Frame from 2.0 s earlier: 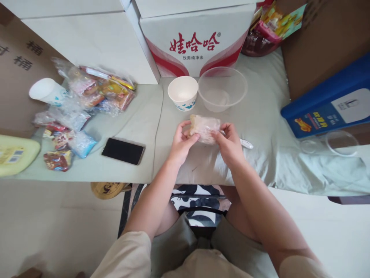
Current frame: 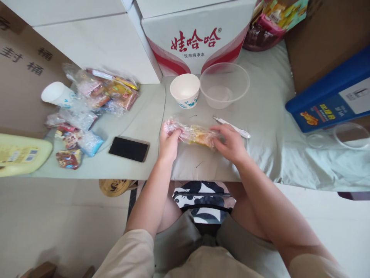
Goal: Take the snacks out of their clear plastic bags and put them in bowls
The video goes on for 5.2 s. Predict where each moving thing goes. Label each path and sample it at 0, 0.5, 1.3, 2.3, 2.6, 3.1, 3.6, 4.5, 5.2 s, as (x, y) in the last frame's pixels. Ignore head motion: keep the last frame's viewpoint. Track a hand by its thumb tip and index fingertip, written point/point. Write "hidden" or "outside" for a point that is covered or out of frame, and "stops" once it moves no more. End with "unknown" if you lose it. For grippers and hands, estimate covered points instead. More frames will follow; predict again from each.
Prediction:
yellow snack packet: (198, 136) (199, 138) (199, 140) (221, 94) (224, 95) stops
clear plastic bag: (191, 134) (197, 138) (194, 152) (192, 146) (195, 143) (199, 150) (190, 155) (197, 143) (202, 142)
left hand: (180, 128)/(176, 125) (178, 135)/(177, 132) (183, 153)/(181, 142) (177, 132)/(180, 138) (174, 130)/(176, 128) (181, 173)/(186, 157) (174, 150)/(173, 142) (174, 155)/(172, 152) (171, 138)/(170, 135)
right hand: (215, 138)/(210, 131) (223, 141)/(219, 129) (216, 149)/(212, 137) (218, 98)/(218, 94) (206, 167)/(200, 160) (213, 169)/(206, 155) (220, 175)/(209, 166) (233, 145)/(230, 148) (238, 143)/(236, 140)

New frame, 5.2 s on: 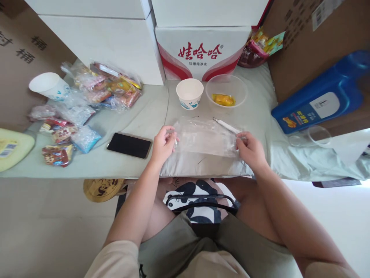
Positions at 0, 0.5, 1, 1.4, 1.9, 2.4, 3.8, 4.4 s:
clear plastic bag: (205, 138) (204, 142) (207, 159) (209, 142) (209, 136) (209, 149) (210, 132) (210, 141)
left hand: (177, 133)/(175, 131) (177, 138)/(175, 129) (195, 141)/(197, 127) (200, 132)/(201, 130) (201, 136)/(201, 133) (200, 135)/(197, 136) (199, 138)/(199, 130) (198, 135)/(195, 137)
right hand: (236, 140)/(234, 138) (230, 150)/(232, 133) (214, 153)/(214, 139) (219, 133)/(220, 136) (222, 139)/(218, 135) (227, 140)/(225, 140) (223, 136)/(221, 131) (226, 134)/(228, 137)

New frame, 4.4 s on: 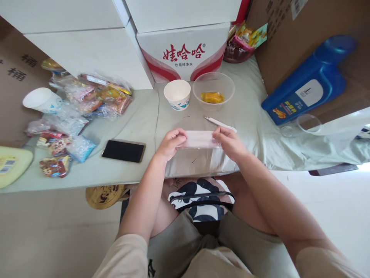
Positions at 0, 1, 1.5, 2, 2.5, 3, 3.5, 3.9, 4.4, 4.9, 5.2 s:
yellow snack packet: hidden hidden hidden hidden (112, 94) (169, 112) (191, 123) (188, 129) (195, 133) (181, 127) (179, 125)
clear plastic bag: hidden hidden hidden hidden (111, 93) (170, 111) (192, 123) (189, 129) (195, 135) (181, 126) (180, 125)
right hand: (214, 132)/(217, 135) (198, 142)/(201, 139) (203, 136)/(202, 138) (188, 139)/(187, 143) (178, 141)/(178, 145) (196, 127)/(195, 117) (200, 129)/(199, 127) (195, 135)/(194, 135) (197, 131)/(197, 132) (220, 125)/(218, 121) (214, 128)/(210, 130)

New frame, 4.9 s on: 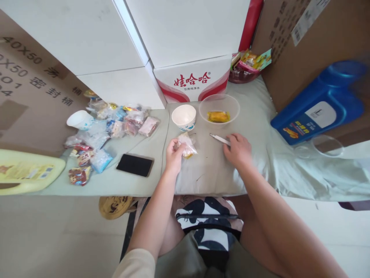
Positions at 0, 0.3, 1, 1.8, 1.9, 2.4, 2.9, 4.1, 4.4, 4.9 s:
white utility knife: (224, 141) (220, 142) (205, 152) (222, 147) stops
yellow snack packet: (187, 145) (185, 144) (181, 140) (202, 160) (202, 157) (200, 156) (200, 156) (226, 143) (220, 100) (215, 115)
clear plastic bag: (187, 144) (186, 143) (182, 140) (202, 159) (199, 156) (203, 148) (199, 157) (176, 157) (168, 155) (168, 156)
left hand: (187, 144)/(180, 144) (187, 147)/(176, 139) (180, 141)/(172, 142) (191, 151)/(189, 151) (181, 146)/(179, 149) (191, 156)/(189, 145) (189, 154)/(186, 156) (150, 143)/(151, 151) (156, 139)/(156, 147) (157, 140)/(156, 148)
right hand: (226, 144)/(225, 139) (219, 148)/(215, 149) (209, 154)/(203, 152) (217, 164)/(212, 164) (226, 158)/(220, 158) (211, 161)/(201, 155) (220, 154)/(215, 156) (216, 152)/(228, 132) (223, 111)/(216, 93) (217, 122)/(218, 121)

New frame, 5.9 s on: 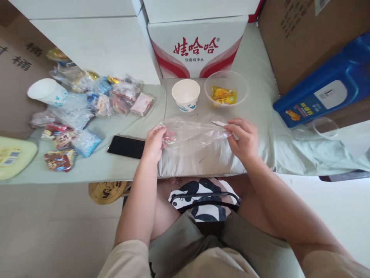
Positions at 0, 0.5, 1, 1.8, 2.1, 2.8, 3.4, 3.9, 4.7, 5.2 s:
clear plastic bag: (194, 134) (192, 137) (202, 134) (201, 131) (201, 137) (203, 156) (204, 148) (208, 141) (205, 137) (207, 138)
left hand: (167, 127)/(165, 131) (172, 133)/(170, 135) (186, 162)/(187, 142) (171, 130)/(175, 136) (175, 131)/(176, 137) (184, 143)/(184, 130) (187, 126)/(196, 124) (194, 135)/(191, 136) (198, 137)/(196, 134) (192, 135)/(191, 133)
right hand: (228, 131)/(222, 131) (213, 154)/(212, 156) (230, 134)/(225, 145) (228, 129)/(228, 137) (227, 128)/(228, 134) (221, 166)/(213, 145) (205, 147)/(208, 146) (217, 136)/(218, 139) (217, 133)/(226, 115) (217, 135)/(215, 133)

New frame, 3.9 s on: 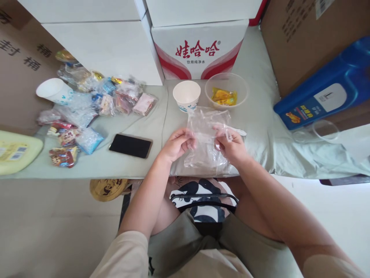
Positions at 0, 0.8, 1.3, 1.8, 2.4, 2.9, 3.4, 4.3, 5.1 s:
clear plastic bag: (207, 141) (204, 137) (205, 138) (211, 126) (206, 134) (189, 90) hidden hidden hidden
pink snack in clear bag: (145, 104) (145, 104) (145, 104) (145, 104) (145, 104) (145, 104) (145, 104) (197, 138) (192, 132)
left hand: (193, 135)/(190, 136) (197, 136)/(195, 134) (191, 135)/(190, 133) (188, 129)/(182, 125) (211, 138)/(207, 131) (182, 94)/(184, 92) (162, 82)/(161, 82) (196, 136)/(190, 127) (197, 140)/(190, 127)
right hand: (215, 136)/(216, 139) (216, 133)/(225, 116) (215, 135)/(214, 133) (218, 132)/(223, 130) (211, 137)/(212, 136) (211, 134)/(208, 136) (209, 134)/(206, 136) (204, 138)/(205, 130) (228, 131)/(226, 121)

